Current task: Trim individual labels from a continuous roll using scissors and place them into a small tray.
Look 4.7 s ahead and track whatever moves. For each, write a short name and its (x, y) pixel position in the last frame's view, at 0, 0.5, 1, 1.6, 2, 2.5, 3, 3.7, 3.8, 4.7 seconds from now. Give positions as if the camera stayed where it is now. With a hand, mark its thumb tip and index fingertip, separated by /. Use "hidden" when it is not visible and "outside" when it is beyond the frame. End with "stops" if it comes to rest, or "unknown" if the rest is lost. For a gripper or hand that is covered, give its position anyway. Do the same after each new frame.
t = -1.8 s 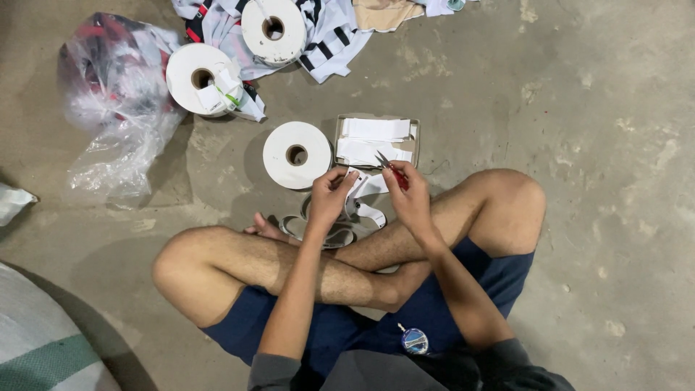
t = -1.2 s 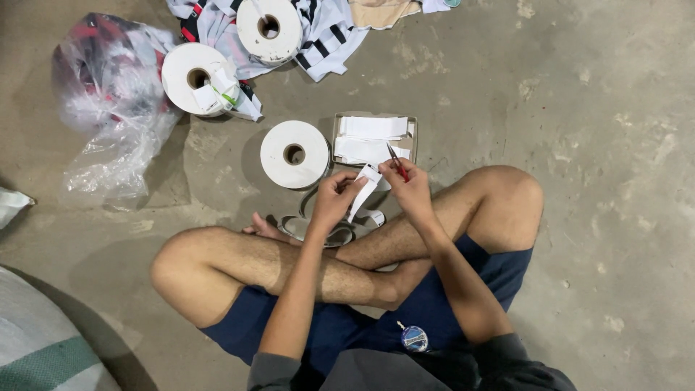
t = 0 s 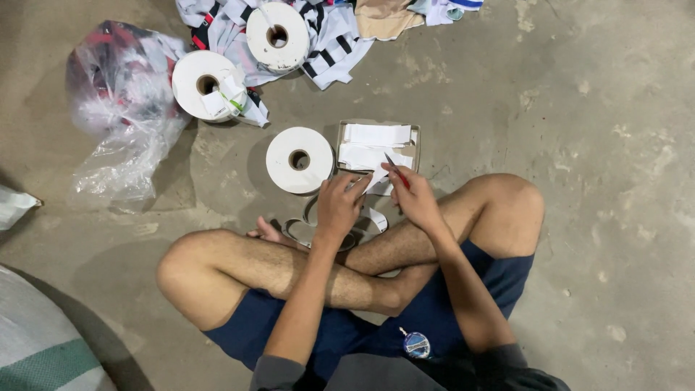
red-handled thread snips: (399, 173) (392, 146) (394, 147) (405, 155) (383, 185) (403, 174) (391, 187) stops
long white label strip: (366, 213) (362, 206) (363, 201) (364, 199) (361, 202) (373, 203) (370, 206) (368, 203) stops
white cut label: (377, 177) (365, 152) (366, 138) (375, 139) stops
left hand: (363, 195)/(372, 179) (355, 184)/(347, 158) (351, 179)/(352, 177) (339, 171)/(347, 167) (348, 179)/(352, 170) (368, 190)/(364, 180) (360, 186)/(358, 181) (360, 185)/(359, 177) (359, 184)/(359, 177) (353, 180)/(353, 177)
right hand: (393, 173)/(382, 168) (387, 144)/(384, 134) (390, 141)/(389, 134) (399, 161)/(389, 171) (360, 197)/(363, 194) (377, 175)/(381, 176) (370, 188)/(371, 180) (372, 186)/(371, 181) (371, 186)/(371, 181) (376, 182)/(374, 173)

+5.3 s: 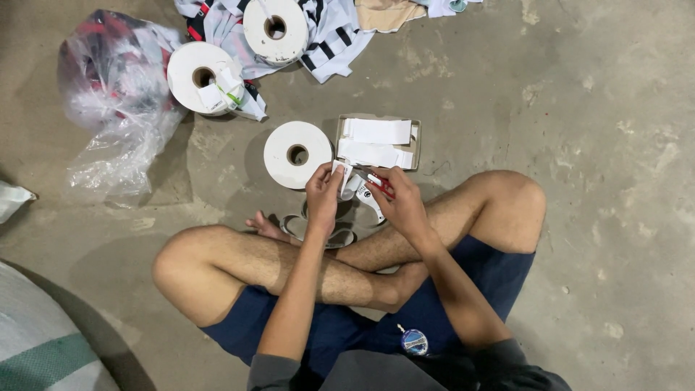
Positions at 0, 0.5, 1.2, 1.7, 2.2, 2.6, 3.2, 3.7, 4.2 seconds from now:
left hand: (341, 166)/(344, 166) (344, 169)/(346, 167) (348, 170)/(349, 166) (350, 171)/(352, 168) (351, 172)/(353, 170) (350, 173)/(352, 170) (357, 175)/(357, 174) (360, 180)/(359, 179) (362, 181)/(361, 182)

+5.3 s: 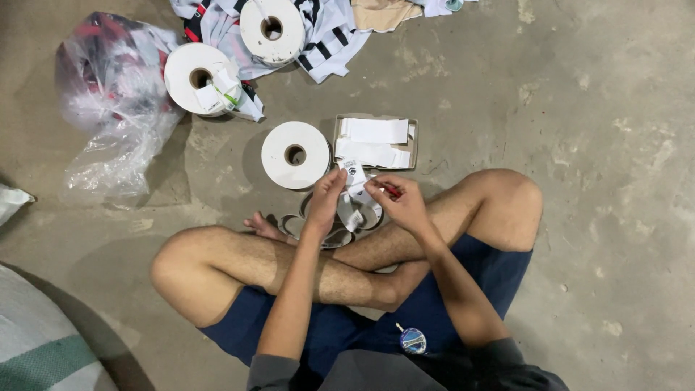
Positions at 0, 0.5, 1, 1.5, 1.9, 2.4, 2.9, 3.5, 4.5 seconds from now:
red-handled thread snips: (387, 189) (397, 169) (424, 145) (402, 131) (394, 180) (426, 161) (411, 169) (439, 159) (396, 177)
long white label strip: (353, 215) (354, 215) (355, 214) (365, 218) (366, 202) (378, 191) (375, 197) (381, 178) (368, 195)
white cut label: (354, 177) (358, 180) (373, 144) (380, 125) stops
left hand: (345, 170)/(353, 182) (351, 173)/(350, 168) (349, 178)/(357, 171) (361, 204)/(365, 197) (362, 182)/(363, 180) (362, 182)/(359, 167) (368, 190)/(365, 161) (344, 172)/(342, 165) (363, 179)/(362, 164)
right hand: (364, 186)/(366, 179) (378, 168)/(385, 183) (387, 147)/(412, 154) (400, 141)/(405, 130) (373, 191)/(395, 190) (390, 164)/(414, 170) (382, 185)/(406, 181) (425, 165)/(435, 170) (371, 190)/(397, 191)

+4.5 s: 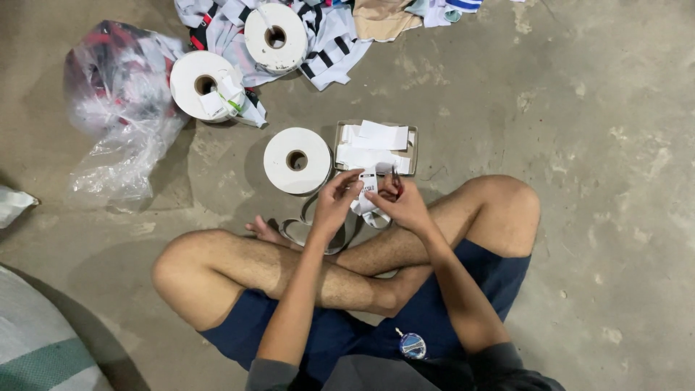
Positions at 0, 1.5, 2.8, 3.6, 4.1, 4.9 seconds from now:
right hand: (370, 194)/(396, 196) (375, 178)/(398, 190) (371, 190)/(374, 183) stops

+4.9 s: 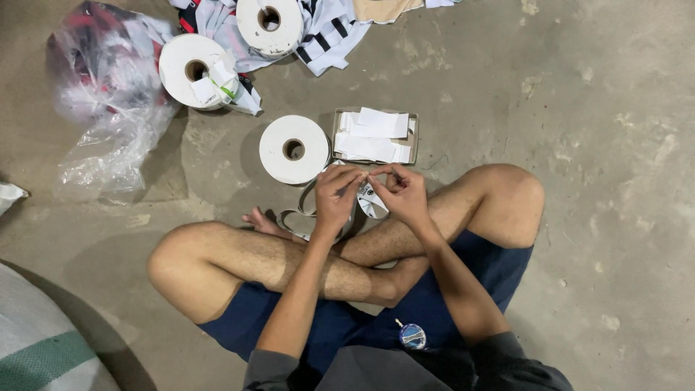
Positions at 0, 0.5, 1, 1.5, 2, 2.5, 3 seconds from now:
red-handled thread snips: (395, 177) (394, 177) (396, 176) (394, 176) (378, 164) (378, 172) (379, 174)
long white label strip: (367, 197) (367, 195) (366, 194) (366, 194) (357, 190) stops
left hand: (363, 174)/(367, 172) (360, 171)/(364, 168) (358, 169)/(362, 166) (359, 170)/(360, 166) (334, 157)/(338, 158) stops
right hand: (371, 181)/(370, 174) (371, 181)/(371, 176) (369, 181)/(370, 173) (369, 181)/(371, 176) (381, 167)/(373, 163) (365, 175)/(374, 161) (364, 177)/(371, 166)

